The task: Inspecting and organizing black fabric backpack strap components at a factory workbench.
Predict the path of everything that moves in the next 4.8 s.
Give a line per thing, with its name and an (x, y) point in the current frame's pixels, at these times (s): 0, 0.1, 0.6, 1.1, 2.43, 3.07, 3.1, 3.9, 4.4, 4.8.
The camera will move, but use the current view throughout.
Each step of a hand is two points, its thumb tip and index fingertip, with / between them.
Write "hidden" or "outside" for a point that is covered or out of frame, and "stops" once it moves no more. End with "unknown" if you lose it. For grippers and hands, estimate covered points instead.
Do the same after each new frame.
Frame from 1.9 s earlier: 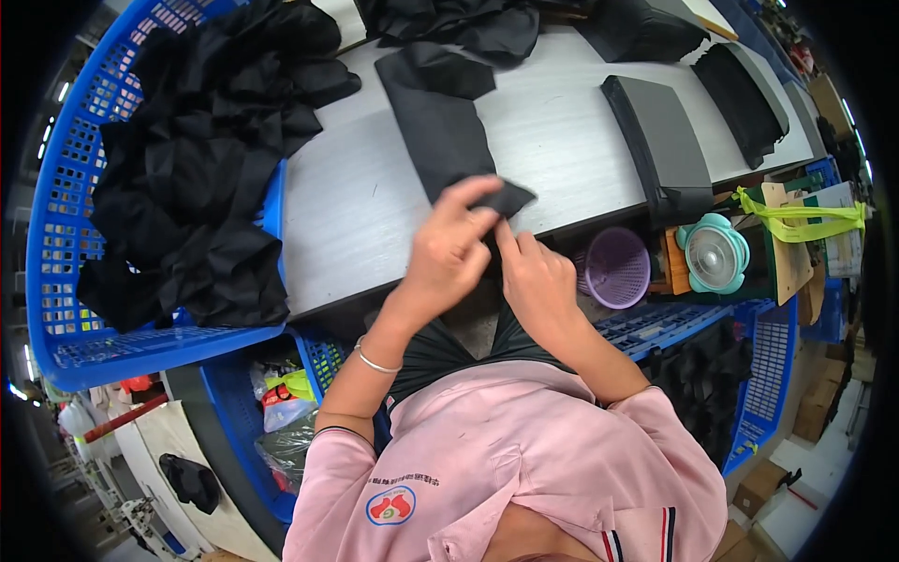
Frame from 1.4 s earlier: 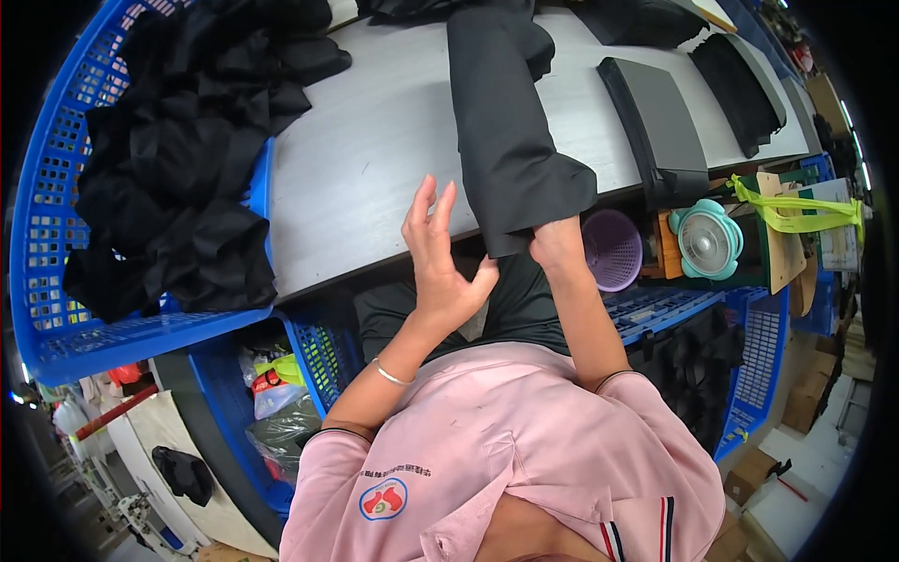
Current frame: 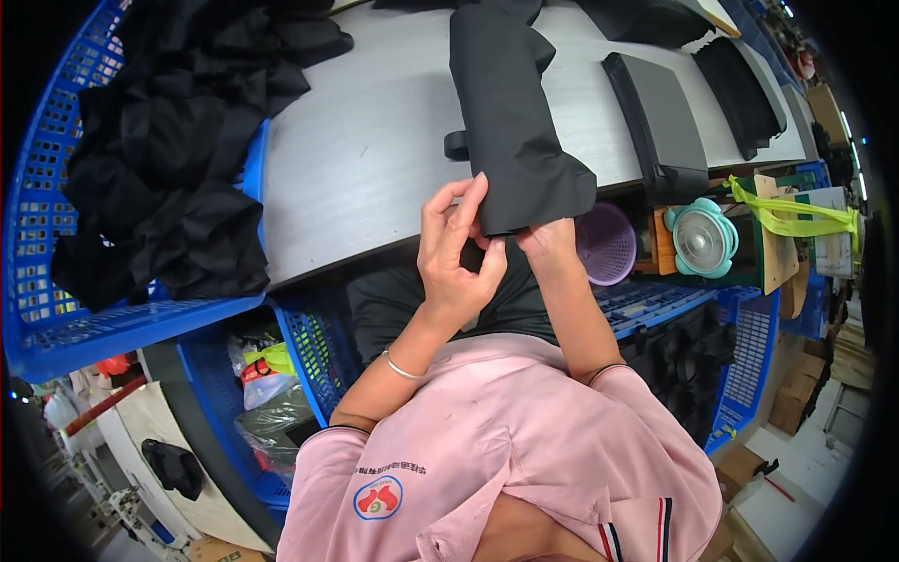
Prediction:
black fabric sleeve with loop and insert: (508, 124) (506, 118) (488, 122) (478, 128) (466, 181) (475, 249) (474, 250) (452, 220) (475, 227) (509, 227)
left hand: (486, 236)/(485, 182) (474, 229)/(469, 182) (453, 234)/(463, 218) (481, 241)/(491, 235) (413, 208)/(412, 186) (438, 226)/(454, 218) (441, 229)/(454, 218) (440, 241)/(448, 236) (455, 240)/(467, 222) (486, 245)/(487, 230)
right hand: (539, 165)/(519, 149) (530, 166)/(516, 146) (468, 210)/(466, 189) (461, 223)/(462, 210) (481, 263)/(486, 255) (508, 226)/(497, 217) (505, 226)/(494, 217) (558, 199)/(564, 194) (547, 246)/(545, 233) (567, 273)/(574, 268)

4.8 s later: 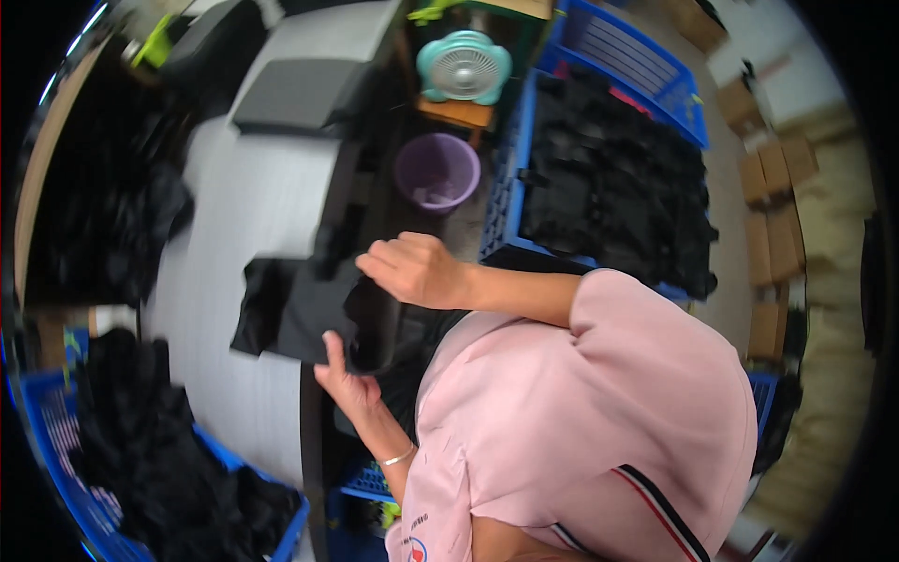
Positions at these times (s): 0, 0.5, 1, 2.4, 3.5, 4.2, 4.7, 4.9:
black fabric sleeve with loop and insert: (320, 309) (402, 209) (698, 149) hidden hidden hidden hidden hidden
black fabric sleeve with loop: hidden hidden hidden (185, 245) (256, 299) (270, 302) (324, 267) (313, 272)
left hand: (331, 331)/(329, 317) (399, 249)/(388, 231) (522, 556)/(572, 521) (257, 347)/(251, 330) (288, 303)/(283, 297) (317, 331)/(281, 331) (414, 318)/(410, 314) (330, 322)/(334, 318)
right hand: (380, 272)/(374, 268) (477, 206)/(468, 181) (704, 190)/(711, 187) (219, 269)/(205, 261) (293, 320)/(292, 322) (310, 329)/(300, 325) (306, 262)/(293, 251) (263, 259)/(252, 247)

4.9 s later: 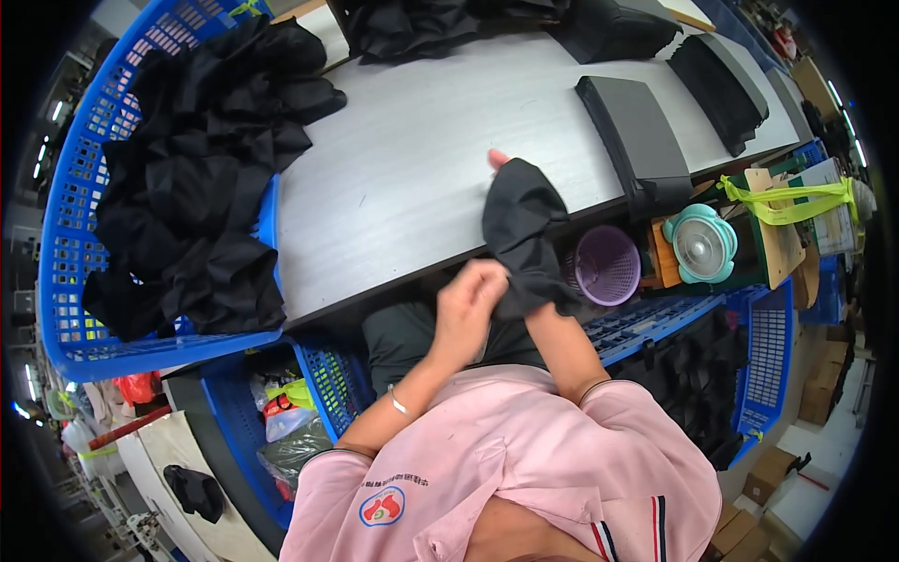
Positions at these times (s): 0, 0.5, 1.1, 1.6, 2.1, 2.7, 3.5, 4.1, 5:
black fabric sleeve with loop: (527, 236) (397, 236) (463, 311) (463, 299) (416, 300) (423, 262) (427, 264) (425, 216) (433, 198)
left hand: (500, 279)/(503, 280) (329, 165)/(335, 161) (425, 248)/(440, 238) (456, 261)/(461, 226) (448, 251)/(428, 198) (414, 284)/(434, 258) (402, 297)/(416, 284) (423, 288)/(424, 269) (442, 256)/(431, 225)
right hand: (504, 177)/(503, 158) (475, 315)/(475, 305) (465, 241)/(460, 238) (426, 331)/(416, 333) (463, 261)/(468, 257) (512, 192)/(496, 189) (471, 241)/(472, 245) (523, 177)/(525, 161) (455, 234)/(461, 223)

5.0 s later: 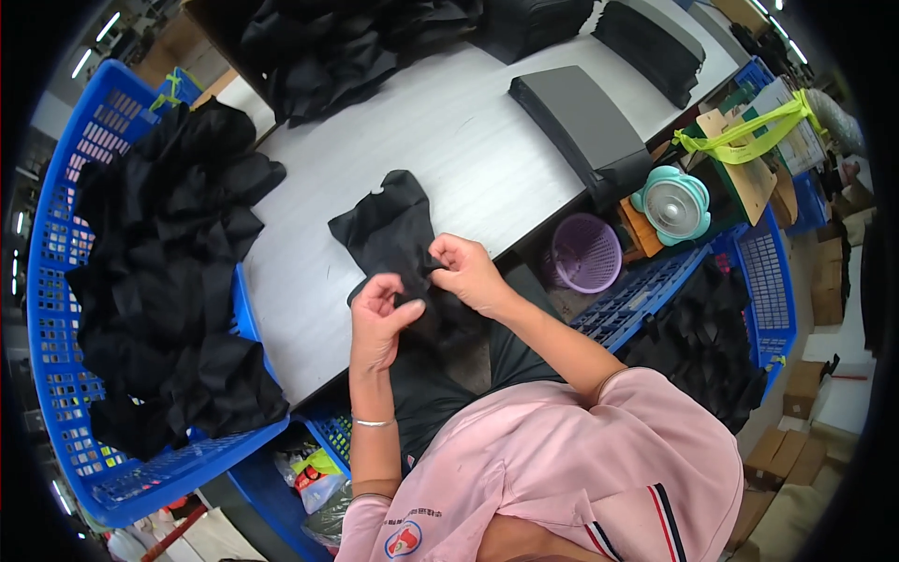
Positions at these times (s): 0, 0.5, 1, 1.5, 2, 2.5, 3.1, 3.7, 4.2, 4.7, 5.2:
black fabric sleeve with loop: (396, 250) (391, 230) (404, 220) (404, 217) (404, 217) (406, 238) (426, 245) (417, 331) outside outside outside
left hand: (420, 307)/(401, 280) (391, 279)/(355, 266) (376, 282)/(338, 266) (384, 299)/(355, 277) (390, 290)/(335, 285) (336, 262)/(339, 256) (401, 288)/(398, 278) (375, 388)/(371, 367) outside outside outside
right hand: (428, 280)/(430, 268) (435, 266)/(446, 237) (560, 147)/(583, 117) (570, 131)/(570, 132) (535, 172)/(546, 153) (470, 219)/(470, 217) (483, 240)/(486, 245) (464, 386)/(456, 375) (459, 380)/(451, 376) (460, 398)/(453, 389) (467, 381)/(463, 372)

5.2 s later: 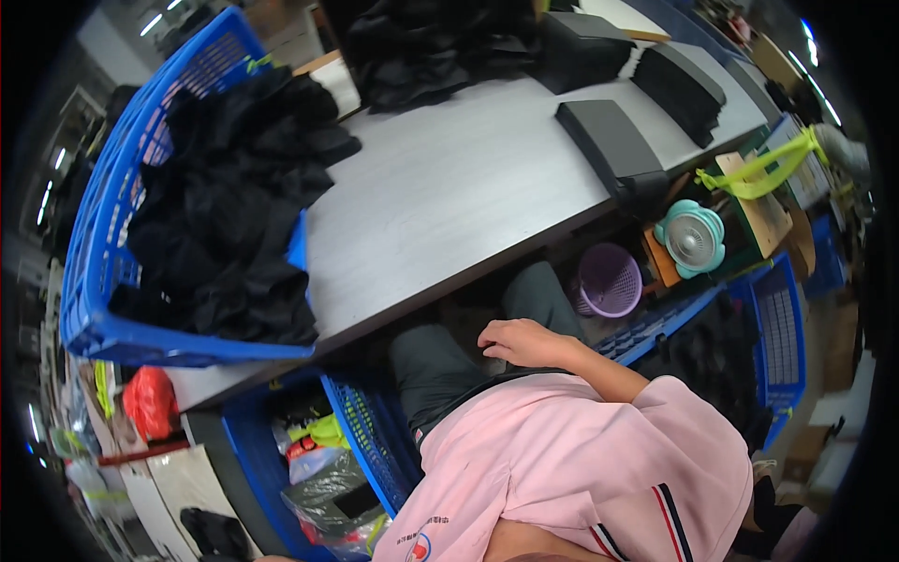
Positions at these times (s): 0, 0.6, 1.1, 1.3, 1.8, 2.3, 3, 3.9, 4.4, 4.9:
bunch of black fabric pieces: (428, 56) (428, 56) (428, 56) (428, 56) (452, 63) (445, 84) (414, 114) stops
black fabric sleeve with loop: hidden hidden hidden hidden hidden (513, 125) (539, 151) (515, 204) (552, 239) (544, 255)
left hand: (241, 550)/outside (379, 262)/(358, 233) (434, 20)/outside (448, 18)/outside (425, 67)/(424, 61) (414, 131)/(420, 105) (520, 248)/(523, 211) (550, 264)/(550, 254) (540, 292)/(537, 255) (517, 247)/(508, 223)
right hand: (489, 352)/(485, 344) (523, 262)/(521, 256) (541, 193)/(542, 186) (543, 193)/(544, 188) (542, 194)/(543, 187) (522, 206)/(544, 156) (532, 206)/(530, 195) (515, 230)/(511, 212) (518, 185)/(513, 167) (502, 215)/(511, 182)

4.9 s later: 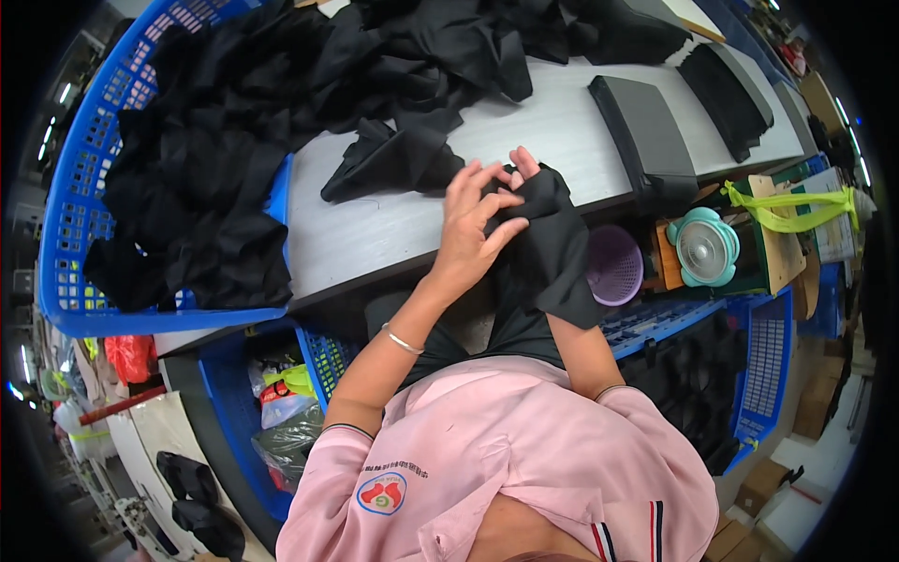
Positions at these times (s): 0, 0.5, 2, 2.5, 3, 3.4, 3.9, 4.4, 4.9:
black fabric sleeve with loop: (548, 246) (567, 241) (493, 260) (509, 318) (517, 248) (423, 297) (438, 301) (431, 279) (441, 287)
left hand: (519, 230)/(514, 202) (510, 217)/(487, 187) (476, 213)/(480, 219) (497, 293)/(518, 285) (518, 283)/(526, 229) (395, 190)/(405, 170) (443, 217)/(448, 194) (435, 252)/(459, 218) (446, 267)/(464, 242)
right hand: (509, 190)/(526, 153) (529, 190)/(528, 178) (509, 230)/(494, 228) (464, 241)/(472, 266) (447, 308)/(436, 291) (499, 289)/(496, 286) (526, 247)/(510, 252) (495, 268)/(495, 219) (540, 304)/(556, 288)

